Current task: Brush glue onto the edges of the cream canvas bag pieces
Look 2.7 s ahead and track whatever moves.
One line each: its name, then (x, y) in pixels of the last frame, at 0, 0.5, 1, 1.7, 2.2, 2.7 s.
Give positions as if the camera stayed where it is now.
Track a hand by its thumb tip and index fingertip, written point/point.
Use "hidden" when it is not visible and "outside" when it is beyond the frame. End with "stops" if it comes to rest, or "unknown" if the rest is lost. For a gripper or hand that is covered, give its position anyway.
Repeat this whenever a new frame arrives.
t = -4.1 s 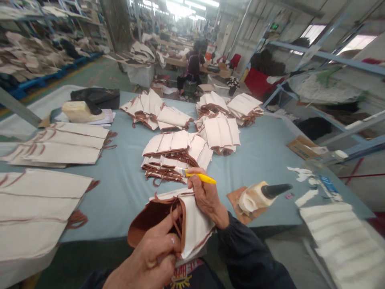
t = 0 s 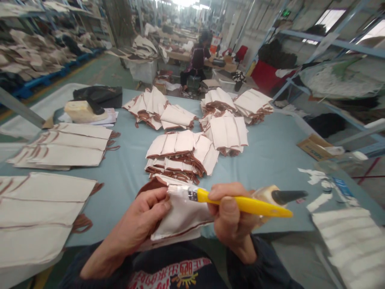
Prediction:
yellow-handled glue brush: (230, 201) (243, 198) (226, 221) (231, 201) (219, 197) (212, 190)
cream canvas bag piece with brown trim: (177, 210) (171, 210) (161, 201) (164, 196) (165, 204) (171, 218)
left hand: (180, 204)/(182, 204) (161, 209)/(160, 229) (158, 217)/(165, 231) (160, 211)/(170, 218) (164, 203)/(168, 213) (165, 207)/(174, 206)
right hand: (219, 194)/(205, 194) (250, 192)/(229, 197) (216, 217)/(201, 222) (229, 193)/(213, 203) (226, 188)/(211, 197) (210, 185)/(198, 185)

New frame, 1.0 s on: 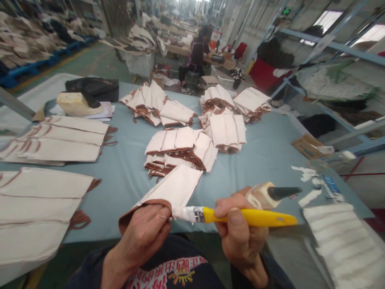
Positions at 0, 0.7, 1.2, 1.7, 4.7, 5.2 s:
yellow-handled glue brush: (233, 216) (239, 197) (226, 193) (218, 186) hidden (240, 218)
cream canvas bag piece with brown trim: (165, 197) (168, 192) (168, 200) (177, 214) (165, 206) (177, 198)
left hand: (163, 212)/(170, 226) (164, 207)/(175, 213) (168, 199)/(171, 209) (170, 203)/(178, 202) (166, 226)/(172, 245) (168, 226)/(179, 236)
right hand: (223, 212)/(207, 217) (236, 189)/(220, 199) (233, 184)/(217, 193) (216, 181)/(204, 181) unknown

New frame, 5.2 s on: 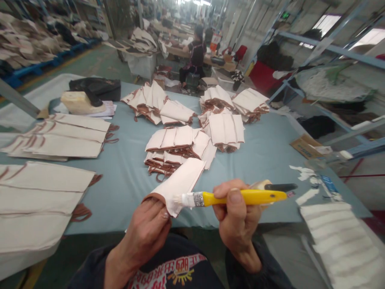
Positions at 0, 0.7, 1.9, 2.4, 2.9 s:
yellow-handled glue brush: (230, 197) (215, 191) (221, 196) (220, 200) (216, 191)
cream canvas bag piece with brown trim: (174, 187) (170, 182) (162, 189) (173, 198) (180, 211)
left hand: (165, 211)/(176, 220) (161, 200)/(170, 209) (154, 208)/(163, 217) (157, 204)/(162, 209) (170, 210)/(173, 198)
right hand: (226, 191)/(210, 202) (215, 181)/(204, 194) (217, 188)/(203, 198) (225, 189)/(209, 200) (212, 187)/(200, 191)

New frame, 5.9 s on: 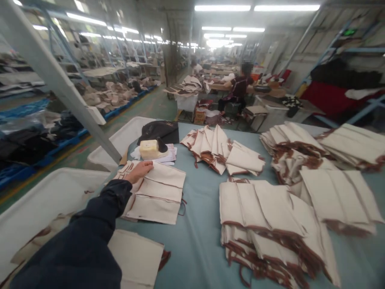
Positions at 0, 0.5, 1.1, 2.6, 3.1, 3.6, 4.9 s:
cream canvas bag piece with brown trim: (155, 193) (168, 193) stops
cream canvas bag piece with brown trim: (259, 206) (259, 206) (257, 202) outside hidden hidden hidden
left hand: (159, 165)/(158, 163) (186, 171)/(183, 171) (291, 237)/(283, 226) unknown

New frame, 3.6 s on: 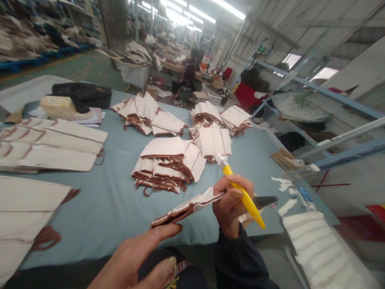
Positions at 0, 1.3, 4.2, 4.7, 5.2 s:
yellow-handled glue brush: (238, 189) (229, 216) (179, 232) (185, 215) (193, 211)
cream canvas bag piece with brown trim: (188, 209) (169, 228) (155, 207) (161, 198) (146, 193)
right hand: (233, 187)/(224, 178) (237, 223)/(214, 206) (162, 228)/(156, 229) (183, 213)/(167, 219) (179, 213)/(169, 221)

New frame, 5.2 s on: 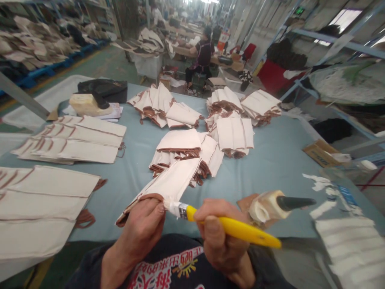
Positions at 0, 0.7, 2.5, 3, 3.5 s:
yellow-handled glue brush: (220, 224) (222, 205) (197, 176) (212, 180) (214, 188)
cream canvas bag piece with brown trim: (164, 189) (167, 189) (176, 223) (184, 209) (185, 221)
left hand: (158, 206)/(166, 221) (157, 212)/(163, 227) (176, 244)/(171, 263) (175, 204)/(168, 207) (172, 207)/(159, 215)
right hand: (204, 226)/(191, 231) (213, 199)/(201, 209) (191, 176)/(183, 174) (209, 178)/(200, 173) (205, 186)/(193, 189)

